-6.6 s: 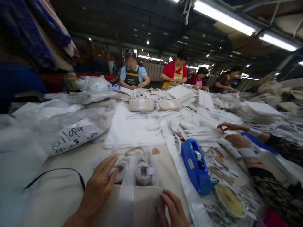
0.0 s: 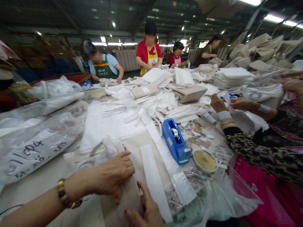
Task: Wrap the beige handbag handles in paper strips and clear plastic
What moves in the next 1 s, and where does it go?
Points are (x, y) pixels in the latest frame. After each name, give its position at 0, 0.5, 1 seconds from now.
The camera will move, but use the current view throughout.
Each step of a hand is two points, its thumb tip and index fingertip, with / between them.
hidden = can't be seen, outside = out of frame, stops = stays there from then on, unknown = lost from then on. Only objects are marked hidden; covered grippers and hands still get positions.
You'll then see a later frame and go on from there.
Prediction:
beige handbag with wrapped handles: (116, 192) (111, 193) (112, 202)
left hand: (125, 198)/(130, 183) (101, 177)/(99, 161) (104, 183)/(106, 168)

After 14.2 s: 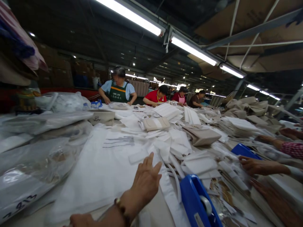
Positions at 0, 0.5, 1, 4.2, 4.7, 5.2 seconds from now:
white paper strip: (155, 153) (157, 133) outside outside outside outside
left hand: (155, 178)/(160, 166) (158, 143)/(158, 139) (5, 223)/outside outside outside outside

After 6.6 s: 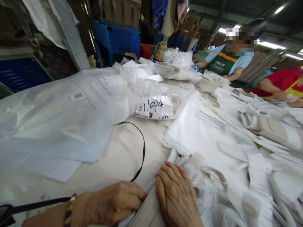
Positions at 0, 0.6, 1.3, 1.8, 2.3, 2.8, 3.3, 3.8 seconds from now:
beige handbag with wrapped handles: (179, 207) (184, 215) (185, 216) (190, 213) (189, 216) outside outside outside
white paper strip: (148, 189) (144, 200) (171, 160) (174, 159) (174, 156) (173, 170) (172, 178) (175, 188)
left hand: (136, 205)/(138, 224) (144, 202)/(140, 207) (150, 197)/(142, 196) unknown
right hand: (162, 177)/(155, 176) (162, 178)/(155, 180) (162, 177)/(156, 176) (162, 176)/(157, 175) (164, 173)/(160, 173) outside outside outside

